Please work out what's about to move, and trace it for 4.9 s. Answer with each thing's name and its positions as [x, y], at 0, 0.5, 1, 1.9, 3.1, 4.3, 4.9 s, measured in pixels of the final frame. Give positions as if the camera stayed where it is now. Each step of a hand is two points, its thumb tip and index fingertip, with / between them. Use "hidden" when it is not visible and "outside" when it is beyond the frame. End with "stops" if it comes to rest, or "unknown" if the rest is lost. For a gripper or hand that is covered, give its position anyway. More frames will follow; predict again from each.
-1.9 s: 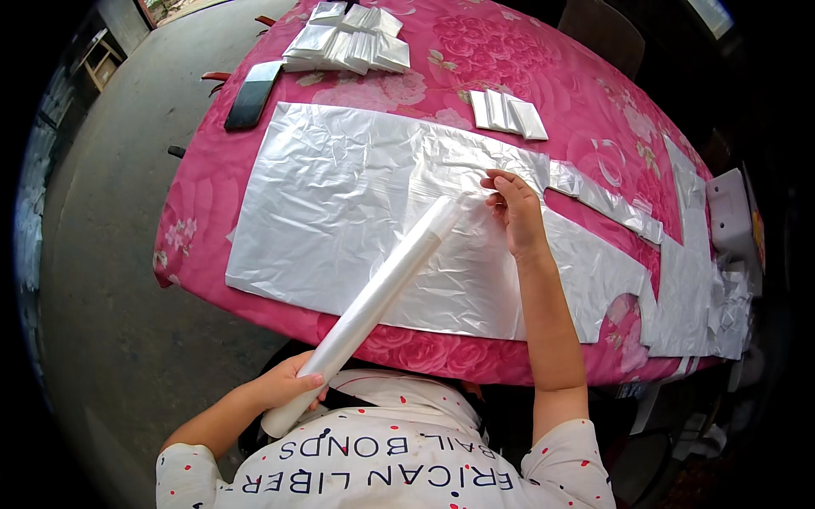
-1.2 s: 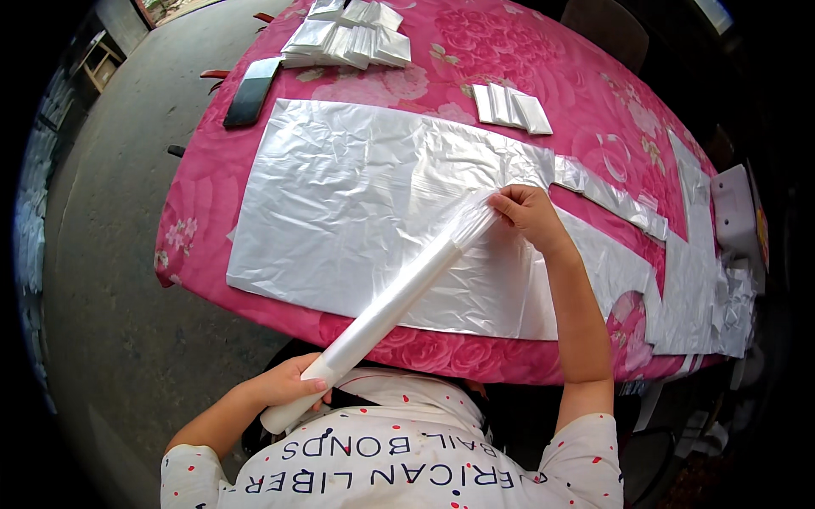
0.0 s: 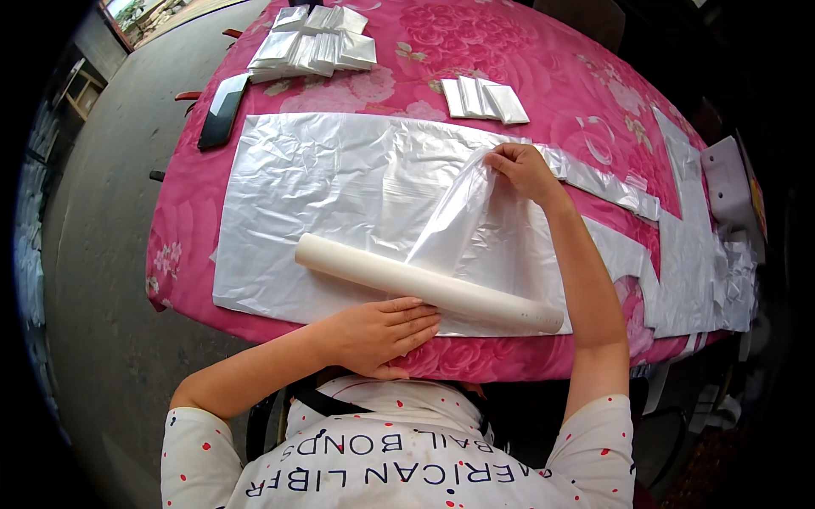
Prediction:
white plastic tube: [430, 288] [432, 291] [594, 243] [549, 255] [474, 165] stops
thin translucent plastic apron: [448, 235] [442, 226] [439, 248] [443, 247] [430, 267] [438, 257] [437, 253]
left hand: [410, 372]/[434, 325] [412, 389]/[434, 332] [420, 368]/[436, 306] [429, 358]/[450, 302] [407, 377]/[433, 360] [437, 321]/[436, 260] [421, 300]/[432, 253]
right hand: [486, 157]/[486, 164] [428, 282]/[430, 235] [586, 262]/[603, 234] [536, 272]/[550, 234] [458, 287]/[431, 266] [450, 272]/[453, 278] [455, 281]/[444, 248]

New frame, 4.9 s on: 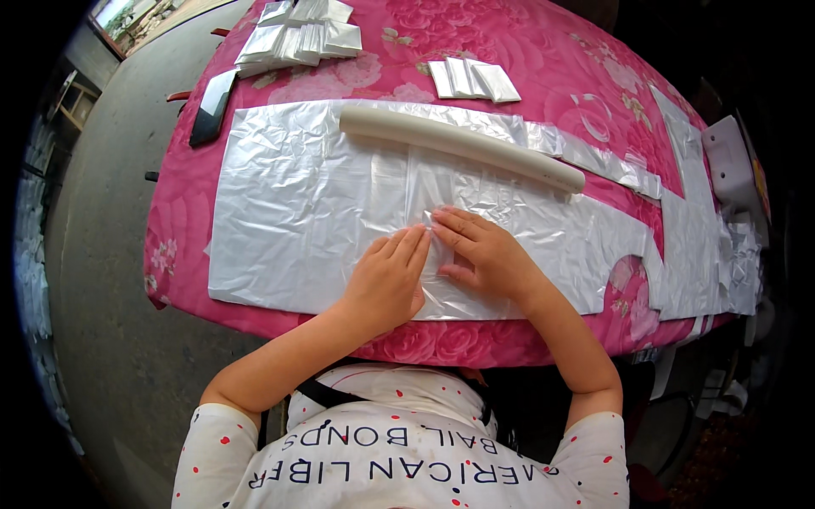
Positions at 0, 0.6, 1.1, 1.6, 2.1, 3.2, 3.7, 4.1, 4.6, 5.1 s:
thin translucent plastic apron: [430, 235] [423, 255] [427, 233] [423, 223] [427, 230] [333, 351] [309, 356] [492, 74] [509, 88] [509, 88]
left hand: [416, 284]/[425, 235] [398, 292]/[415, 270] [399, 261]/[404, 235] [400, 232]/[376, 186] [450, 265]/[420, 195] [322, 362]/[332, 358] [314, 363]/[312, 347] [312, 364]/[305, 336] [338, 355]/[341, 333] [459, 205]/[478, 162]
right hand: [451, 264]/[437, 230] [445, 281]/[432, 270] [446, 249]/[444, 246] [435, 226]/[449, 245] [435, 226]/[446, 244] [313, 328]/[316, 265] [337, 339]/[341, 334] [499, 88]/[502, 91] [498, 172]/[507, 143] [518, 273]/[526, 233]

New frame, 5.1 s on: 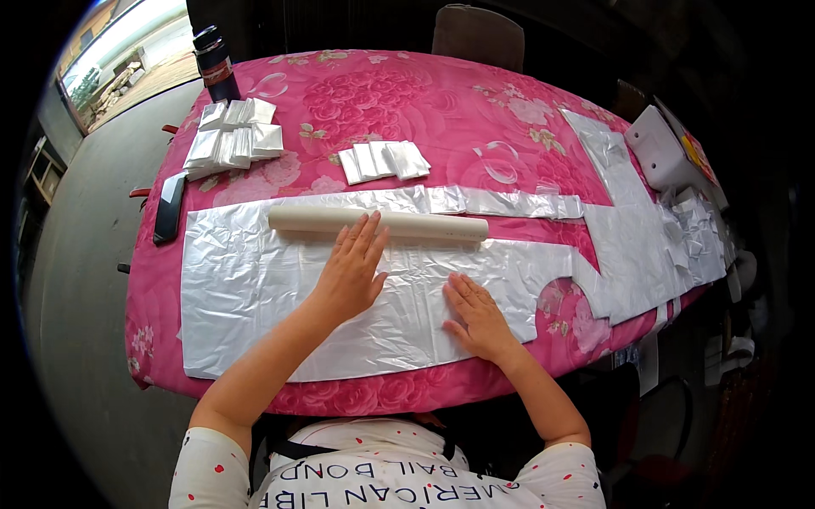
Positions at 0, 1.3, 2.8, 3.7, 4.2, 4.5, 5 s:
white plastic tube: [378, 224] [429, 319] [429, 319] [432, 322] [432, 322] [430, 320] [363, 329]
thin translucent plastic apron: [376, 286] [373, 317] [359, 288] [337, 256] [329, 276] [331, 276] [313, 274]
left hand: [379, 275]/[386, 236] [349, 322]/[351, 323] [411, 310]/[407, 270] [418, 309]/[411, 270] [412, 300]/[407, 258] [379, 205]/[398, 213] [285, 225]/[306, 230]
right hand: [449, 323]/[448, 286] [429, 401]/[444, 366] [417, 267]/[439, 293] [292, 239]/[287, 223] [298, 334]/[281, 292] [440, 318]/[437, 287] [321, 361]/[298, 331]

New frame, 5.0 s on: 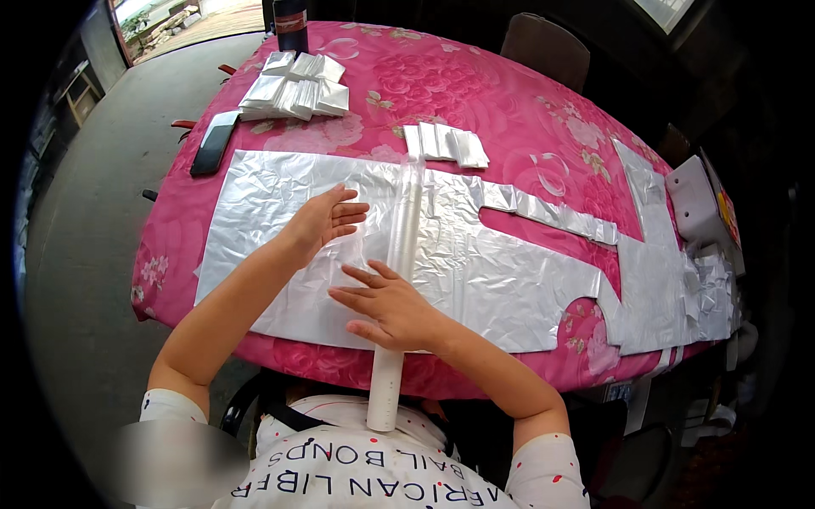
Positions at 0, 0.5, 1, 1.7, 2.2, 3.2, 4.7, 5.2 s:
white plastic tube: [396, 303] [276, 282] [229, 267] [294, 282] [320, 294] [323, 360] [393, 308] [389, 310]
thin translucent plastic apron: [344, 242] [277, 245] [233, 235] [316, 219] [342, 248] [357, 313] [409, 265] [405, 262]
left hand: [340, 183]/[356, 194] [209, 335]/[224, 326] [242, 379]/[217, 334] [267, 394]/[296, 389] [291, 380]/[317, 364] [300, 402]/[310, 412] [382, 384]/[399, 351] [375, 402]/[397, 357]
right hand: [348, 326]/[330, 292] [285, 289]/[271, 253] [221, 239]/[227, 197] [308, 187]/[319, 177] [331, 220]/[349, 208] [399, 253]/[410, 261] [439, 195]/[445, 206] [401, 268]/[409, 224]

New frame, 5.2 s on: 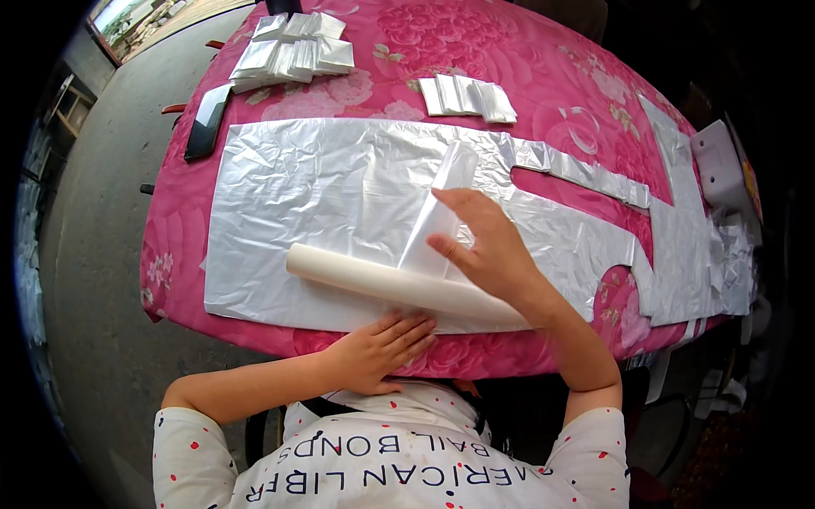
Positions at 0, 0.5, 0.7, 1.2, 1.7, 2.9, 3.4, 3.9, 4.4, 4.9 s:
white plastic tube: [420, 289] [556, 241] [539, 247] [436, 210] [444, 175] stops
thin translucent plastic apron: [433, 229] [431, 249] [429, 253] [422, 268] [419, 279] [424, 259] [424, 259] [422, 278] [414, 264] [410, 256]
left hand: [406, 383]/[427, 335] [403, 385]/[440, 347] [398, 377]/[441, 338] [418, 370]/[451, 351] [404, 380]/[435, 363] [427, 328]/[422, 270] [414, 308]/[419, 258] [406, 323]/[425, 297] [397, 300]/[387, 255] [397, 275]/[365, 230]
right hand: [431, 241]/[438, 189] [547, 256]/[560, 221] [534, 271]/[545, 231] [448, 226]/[431, 193] [451, 304]/[422, 284] [436, 264]/[442, 279] [448, 287]/[435, 259] [449, 297]/[429, 285] [432, 273]/[435, 281] [425, 258]/[437, 275]

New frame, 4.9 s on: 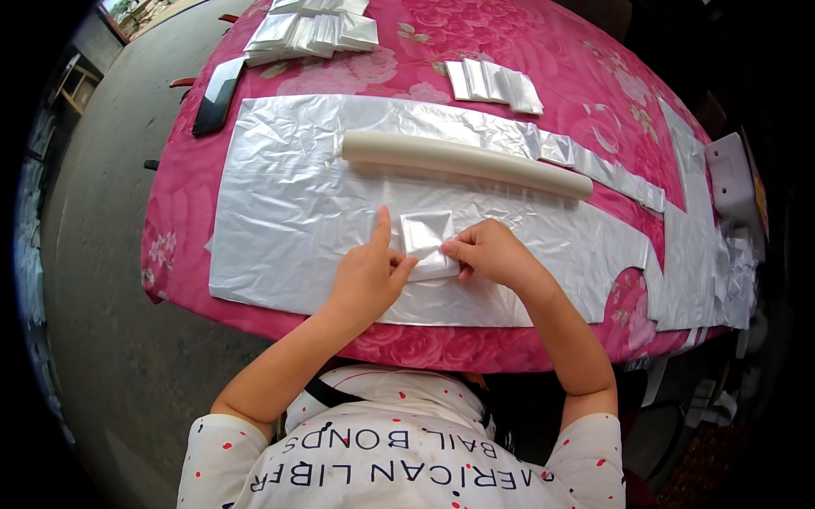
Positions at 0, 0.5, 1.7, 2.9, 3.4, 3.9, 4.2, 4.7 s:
white plastic tube: [469, 162] [469, 162] [469, 162] [469, 162] [480, 243] [516, 252] stops
thin translucent plastic apron: [429, 244] [436, 247] [343, 345] [533, 93] [545, 97] stops
thin translucent plastic apron: hidden hidden [419, 216] [419, 216] [419, 216] [424, 208] [425, 208] [449, 221]
left hand: [413, 263]/[381, 214] [458, 291]/[442, 224] [335, 370]/[343, 358] [340, 354]/[342, 330] [467, 294]/[478, 235] [513, 308]/[519, 256] [511, 310]/[519, 260] [527, 299]/[523, 275]
right hand: [443, 246]/[453, 264] [443, 242]/[455, 260] [326, 321]/[324, 271] [513, 133]/[522, 113] [492, 298]/[496, 257] [643, 269]/[649, 257] [649, 271]/[653, 272] [504, 326]/[514, 310]

